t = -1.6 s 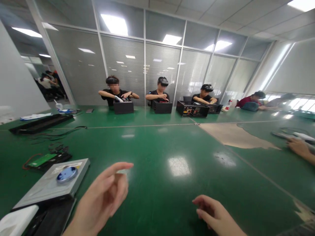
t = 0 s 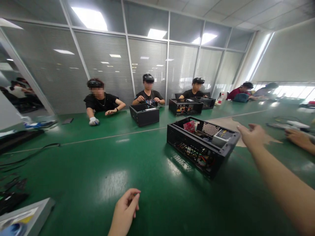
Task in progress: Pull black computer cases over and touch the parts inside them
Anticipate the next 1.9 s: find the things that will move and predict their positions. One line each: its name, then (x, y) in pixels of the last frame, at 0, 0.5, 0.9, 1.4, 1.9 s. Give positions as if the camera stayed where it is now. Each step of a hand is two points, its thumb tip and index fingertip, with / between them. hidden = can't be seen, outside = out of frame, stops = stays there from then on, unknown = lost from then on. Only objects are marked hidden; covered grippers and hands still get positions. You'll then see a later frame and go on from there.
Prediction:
black computer case with perforated sides: (203, 144) (205, 150) (173, 182) (177, 195) outside
left hand: (139, 194)/(139, 194) (133, 190)/(132, 187) (111, 197)/(112, 184) (200, 223)/(186, 216) unknown
right hand: (241, 124)/(244, 123) (248, 144)/(230, 137) unknown

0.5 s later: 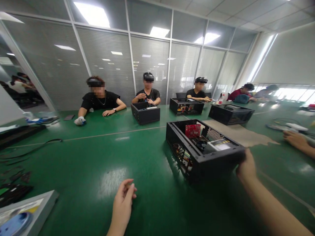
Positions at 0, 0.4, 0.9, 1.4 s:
black computer case with perforated sides: (204, 149) (173, 179) (177, 191) outside
left hand: (134, 185)/(133, 182) (114, 190)/(115, 179) (198, 215)/(185, 209) unknown

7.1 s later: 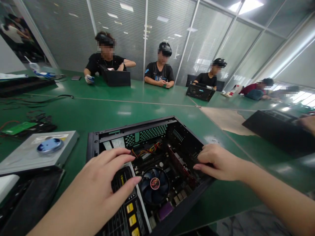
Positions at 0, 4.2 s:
black computer case with perforated sides: (150, 180) (130, 125)
left hand: (138, 179)/(135, 159) (154, 144)/(157, 140)
right hand: (194, 165)/(208, 169) (203, 146)/(196, 147)

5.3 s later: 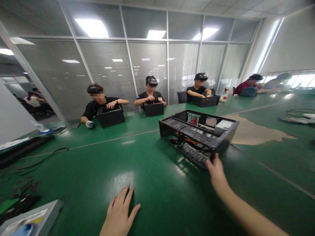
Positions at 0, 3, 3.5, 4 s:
large black computer case with drive bays: (198, 136) hidden hidden outside
right hand: (205, 163)/(203, 153) (204, 203)/(186, 177) (203, 217)/(187, 182) outside

